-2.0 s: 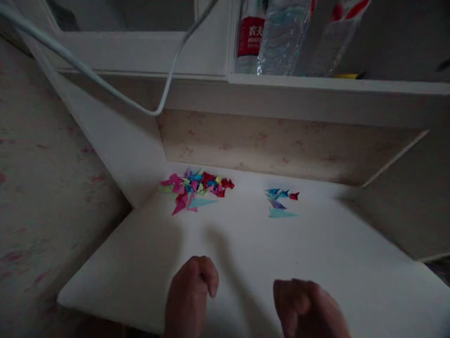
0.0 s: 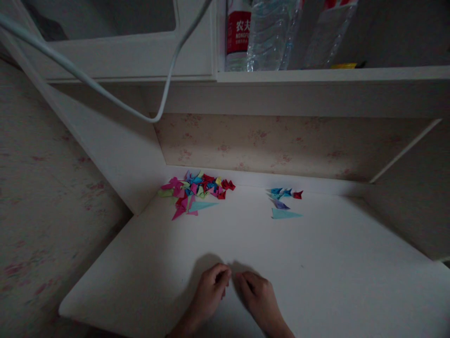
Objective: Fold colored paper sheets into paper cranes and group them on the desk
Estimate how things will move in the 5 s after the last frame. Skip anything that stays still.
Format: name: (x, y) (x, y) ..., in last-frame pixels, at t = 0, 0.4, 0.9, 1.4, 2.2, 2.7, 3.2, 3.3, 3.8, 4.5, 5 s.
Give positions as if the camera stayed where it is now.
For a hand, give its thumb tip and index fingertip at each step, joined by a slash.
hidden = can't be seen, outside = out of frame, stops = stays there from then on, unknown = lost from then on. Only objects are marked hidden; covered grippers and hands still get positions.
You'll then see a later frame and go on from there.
magenta paper crane: (181, 207) (181, 207) (181, 205) (181, 210) (214, 232) (249, 246) (246, 245) (245, 246) (241, 247) (249, 249) (243, 247)
left hand: (230, 270)/(231, 280) (178, 218)/(183, 212) (180, 210)/(183, 209) (180, 215)/(185, 211) (215, 226)/(214, 231) (245, 240)/(244, 232) (246, 250)/(246, 245) (244, 249)/(245, 246) (238, 249)/(240, 247) (238, 246)/(229, 234) (238, 246)/(238, 243)
right hand: (239, 275)/(239, 291) (245, 272)/(240, 268) (244, 272)/(240, 268) (240, 273)/(241, 269) (242, 255)/(239, 251) (249, 249)/(244, 250) (247, 251)/(243, 248) (245, 252)/(242, 248) (241, 256)/(242, 243) (247, 254)/(246, 249) (247, 255)/(242, 250)

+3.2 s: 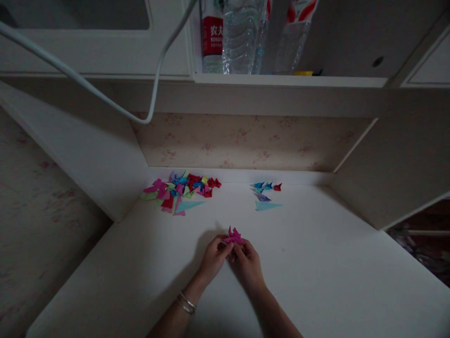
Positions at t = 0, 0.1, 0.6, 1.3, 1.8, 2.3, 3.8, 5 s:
magenta paper crane: (233, 238) (233, 238) (229, 240) (236, 241) (230, 240) (230, 239) (234, 242) (265, 214)
left hand: (234, 243)/(234, 239) (232, 242)/(233, 240) (227, 243)/(229, 241) (226, 240)/(217, 230) (226, 240)/(227, 237) (226, 241)/(227, 235) (230, 246)/(230, 239) (233, 250)/(235, 253)
right hand: (235, 244)/(232, 242) (233, 245)/(231, 242) (229, 250)/(230, 237) (235, 247)/(234, 243) (235, 247)/(231, 243) (234, 246)/(230, 241) (239, 242)/(235, 237) (271, 215)/(267, 213)

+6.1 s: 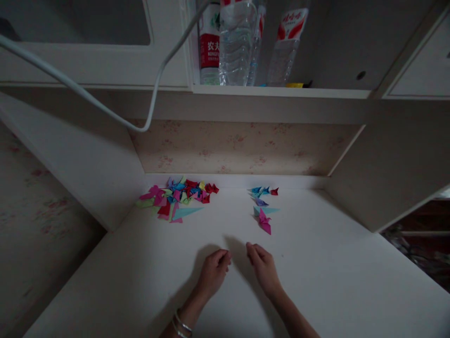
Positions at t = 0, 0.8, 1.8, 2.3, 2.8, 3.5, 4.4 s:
magenta paper crane: (264, 222) (263, 218) (257, 215) (263, 218) hidden hidden (261, 219)
right hand: (249, 245)/(250, 260) (255, 230)/(257, 225) (255, 215)/(261, 218) (260, 221)/(260, 218) unknown

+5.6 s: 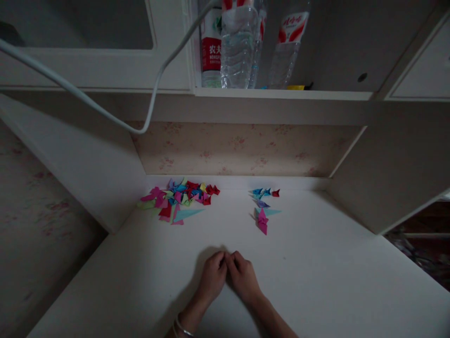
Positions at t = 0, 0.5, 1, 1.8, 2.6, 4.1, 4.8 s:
light blue folded paper triangle: (185, 214) (185, 214) (185, 214) (189, 212) (215, 239) (225, 252) (227, 253)
left hand: (226, 258)/(231, 264) (228, 259)/(234, 267) (225, 249)/(228, 254) (185, 214)/(184, 208) (212, 240)/(212, 234) (215, 252)/(216, 252) (216, 252)/(215, 255)
right hand: (227, 256)/(228, 267) (229, 259)/(230, 270) (229, 259)/(228, 270) (226, 261)/(227, 274) (235, 256)/(229, 259) (242, 251)/(241, 265) (243, 251)/(242, 264)

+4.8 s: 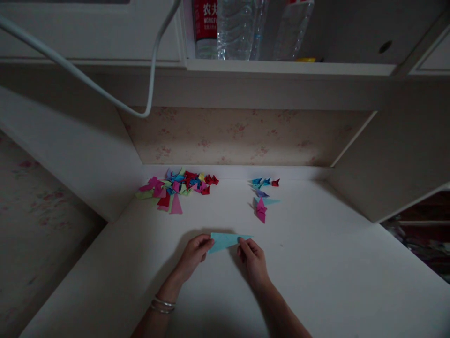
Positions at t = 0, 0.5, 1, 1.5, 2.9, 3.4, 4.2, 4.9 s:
light blue folded paper triangle: (225, 241) (229, 242) (240, 207) (296, 218) (265, 193) (266, 194) (269, 201) (266, 199)
left hand: (214, 240)/(214, 243) (217, 242)/(216, 245) (231, 209)/(229, 211) (291, 217)/(290, 216) (257, 192)/(256, 190) (258, 194)/(257, 193) (263, 201)/(262, 199) (261, 198)/(260, 198)
right hand: (241, 239)/(240, 252) (247, 244)/(243, 252) (274, 248)/(268, 255) (271, 246)/(266, 255) stops

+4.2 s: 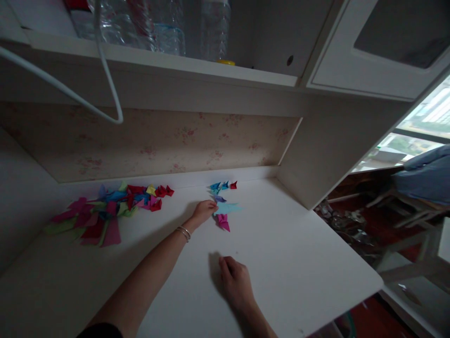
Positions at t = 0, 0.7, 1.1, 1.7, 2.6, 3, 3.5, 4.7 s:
right hand: (222, 258)/(219, 271) (222, 258)/(219, 270) (222, 258)/(218, 270) (222, 258)/(219, 271) (221, 259)/(218, 268) (221, 258)/(218, 270) (221, 259)/(218, 270) (179, 269)/(177, 284)

